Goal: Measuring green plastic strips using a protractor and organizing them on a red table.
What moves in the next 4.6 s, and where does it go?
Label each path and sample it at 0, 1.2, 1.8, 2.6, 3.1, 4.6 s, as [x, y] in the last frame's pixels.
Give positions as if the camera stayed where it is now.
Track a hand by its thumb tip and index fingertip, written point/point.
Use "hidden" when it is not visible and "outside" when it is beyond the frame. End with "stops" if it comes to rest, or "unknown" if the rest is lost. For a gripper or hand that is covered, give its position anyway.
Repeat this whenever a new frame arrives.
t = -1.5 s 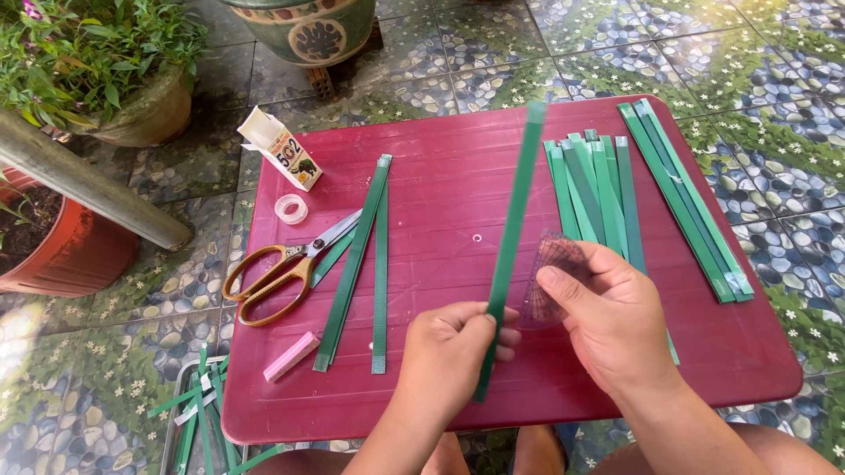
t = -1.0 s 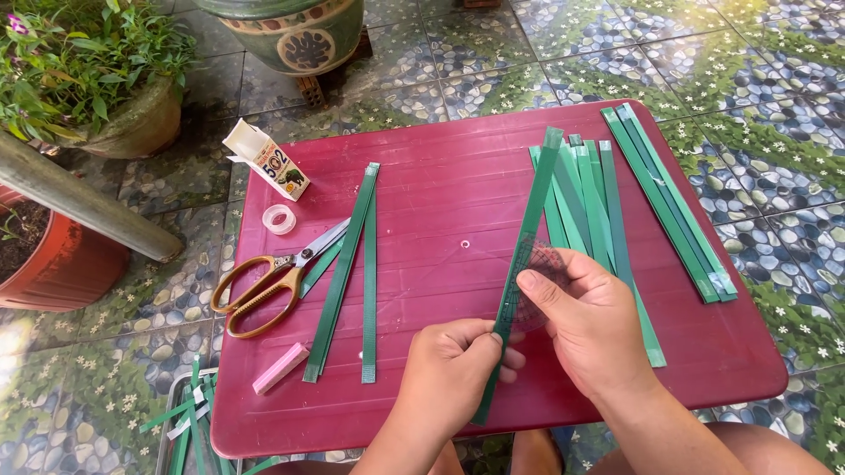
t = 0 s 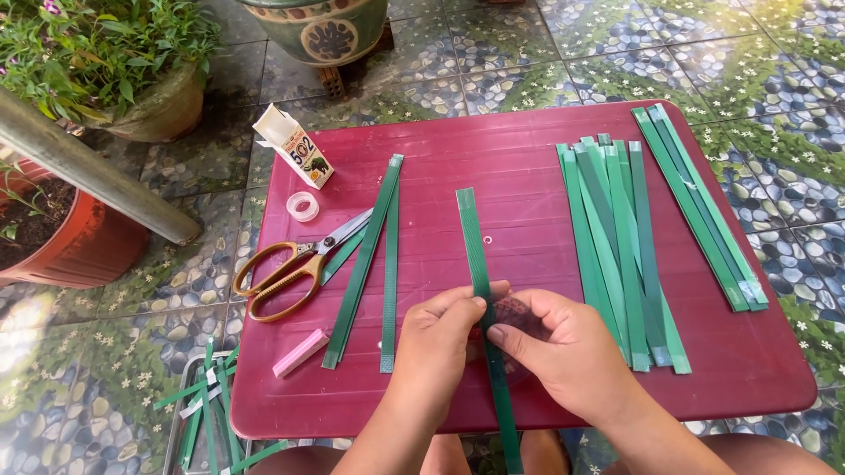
clear plastic protractor: [512, 329] [562, 281] [545, 285] [626, 265] [584, 273] [531, 303]
green plastic strip: [490, 330] [521, 355] [492, 341] hidden hidden hidden
green plastic strip: [391, 268] [391, 268] [391, 268] [391, 268] [407, 269] [521, 229]
dark green plastic strip: [362, 261] [362, 261] [362, 261] [362, 261] [382, 266] [377, 262]
left hand: [477, 304]/[507, 287] [516, 340]/[545, 353] [490, 309]/[514, 311] [397, 304]/[379, 288] [384, 327]/[376, 315] [504, 301]/[514, 290]
right hand: [491, 327]/[482, 312] [549, 274]/[548, 254] [554, 274]/[540, 275] [633, 244]/[620, 244] [599, 256]/[582, 255] [518, 298]/[511, 294]

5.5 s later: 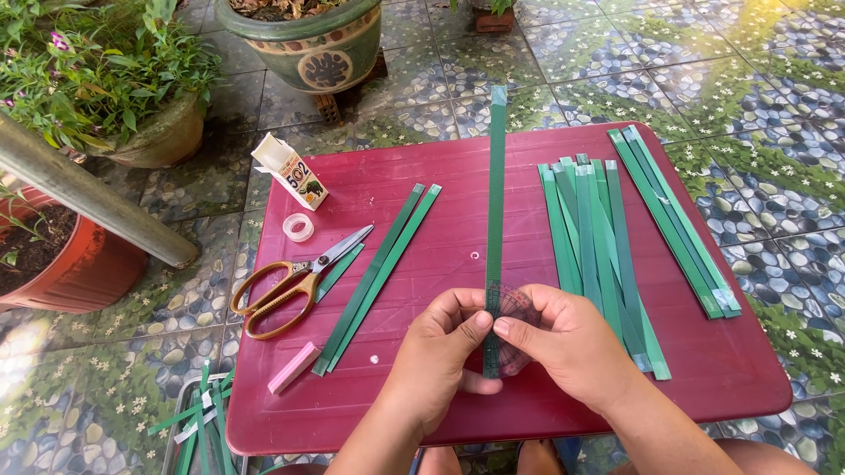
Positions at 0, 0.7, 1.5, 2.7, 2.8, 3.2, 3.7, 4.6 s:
clear plastic protractor: [512, 327] [500, 342] [514, 330] [496, 338] [495, 338] [494, 339] [502, 336] [536, 289]
green plastic strip: [495, 234] [463, 250] [446, 254] [474, 339] [473, 340] [471, 343] [471, 340] [504, 360]
left hand: [491, 316]/[497, 304] [469, 309]/[489, 294] [458, 310]/[480, 299] [462, 308]/[487, 292] [461, 309]/[486, 294] [457, 311]/[486, 298] [452, 308]/[476, 307] [493, 347]/[518, 363]
right hand: [494, 322]/[494, 327] [484, 341]/[484, 343] [502, 325]/[497, 318] [480, 335]/[474, 333] [479, 336]/[473, 337] [479, 342]/[476, 340] [488, 331]/[487, 330] [525, 287]/[528, 278]

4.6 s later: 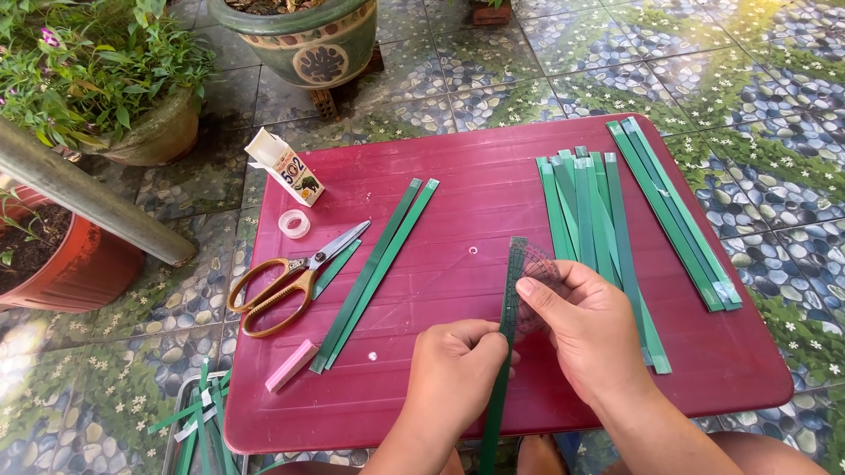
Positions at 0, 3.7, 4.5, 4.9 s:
clear plastic protractor: [535, 284] hidden [510, 310] [510, 306]
green plastic strip: [503, 356] [578, 285] hidden hidden
light green plastic strip: [380, 273] [414, 233] [478, 242] [475, 228]
left hand: [492, 343]/[517, 359] [419, 270]/[417, 253] [487, 304]/[492, 274] [486, 307]/[498, 272]
right hand: [524, 282]/[527, 273] [637, 339]/[596, 347] [499, 306]/[485, 294] [502, 305]/[488, 294]

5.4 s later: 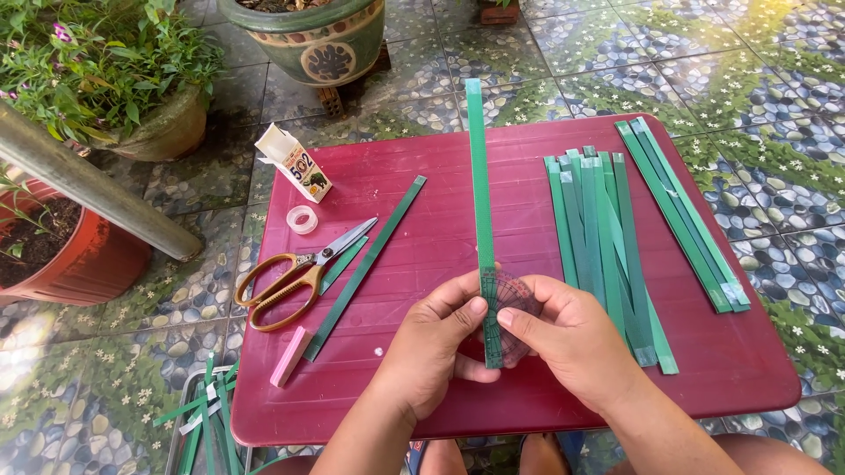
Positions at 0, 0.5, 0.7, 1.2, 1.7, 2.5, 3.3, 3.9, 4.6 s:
clear plastic protractor: [510, 314] [507, 318] [499, 325] [497, 325] [510, 319] [540, 282] [489, 334] [493, 336] [538, 283]
light green plastic strip: [483, 226] [481, 231] [464, 232] [458, 228] [449, 228] [519, 271] [469, 337] [468, 336] [503, 354]
left hand: [486, 303]/[501, 275] [475, 301]/[492, 279] [466, 297]/[483, 277] [466, 295]/[482, 280] [454, 292]/[472, 279] [489, 337]/[498, 351] [460, 298]/[481, 282] [454, 297]/[477, 280] [499, 339]/[506, 353]
right hand: [499, 312]/[488, 305] [495, 316]/[486, 315] [488, 325]/[480, 324] [488, 329]/[477, 323] [497, 318]/[489, 307] [532, 280]/[524, 265] [478, 330]/[469, 328] [482, 329]/[470, 322] [531, 280]/[524, 271]

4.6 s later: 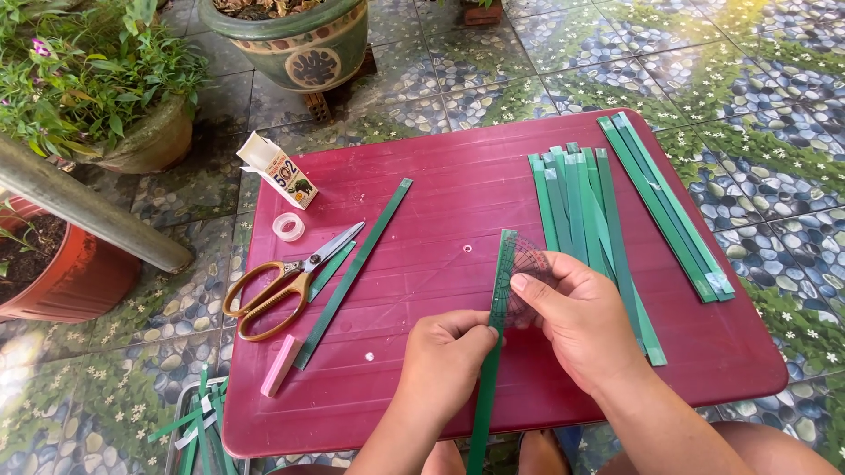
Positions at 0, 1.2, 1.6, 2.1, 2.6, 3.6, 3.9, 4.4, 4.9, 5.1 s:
clear plastic protractor: [524, 281] [608, 267] [535, 295] [490, 324] [505, 308] [497, 319] [496, 317] [487, 332] stops
dark green plastic strip: [353, 273] [369, 273] [397, 281] [453, 257] [480, 229] [471, 232] [469, 230] [449, 244] stops
left hand: [487, 339]/[494, 353] [352, 303]/[354, 273] [393, 299]/[400, 282] [456, 288]/[462, 274] [474, 308]/[488, 284] [470, 303]/[487, 277] [470, 303]/[484, 277] [457, 298]/[477, 282] stops
right hand: [516, 278]/[509, 270] [617, 243]/[602, 244] [538, 277]/[518, 272] [475, 324]/[471, 326] [493, 303]/[482, 295] [481, 314]/[472, 313] [480, 316]/[472, 314] [471, 329]/[467, 332] stops

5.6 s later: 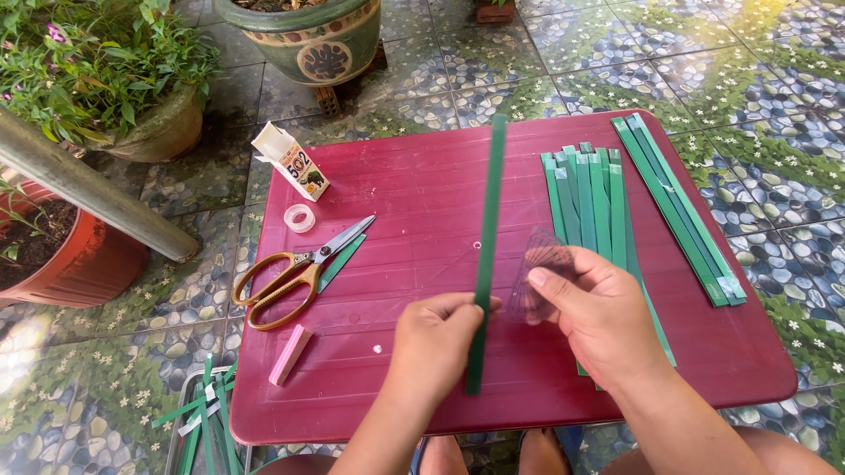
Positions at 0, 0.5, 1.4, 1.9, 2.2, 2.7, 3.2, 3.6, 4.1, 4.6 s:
clear plastic protractor: [539, 276] [539, 279] [495, 328] [494, 330] [503, 328] [542, 277] [539, 281] [606, 264] [653, 259] hidden
dark green plastic strip: [486, 256] [518, 273] [475, 326] [475, 330] [477, 331] [508, 353] [509, 355] [490, 348] [480, 344] [423, 321]
left hand: [474, 312]/[498, 301] [496, 333]/[494, 356] [465, 296]/[488, 287] [461, 296]/[487, 286] [456, 297]/[481, 289] [503, 337]/[485, 363] [504, 340]/[491, 364] [491, 322]/[515, 321] [487, 306]/[498, 290] [420, 274]/[435, 251]
right hand: [535, 274]/[528, 259] [530, 275]/[521, 262] [482, 326]/[474, 322] [481, 329]/[471, 323] [487, 326]/[476, 319] [535, 273]/[527, 261] [528, 279]/[521, 274] [600, 259]/[592, 220] [640, 256]/[640, 224] [566, 272]/[639, 238]

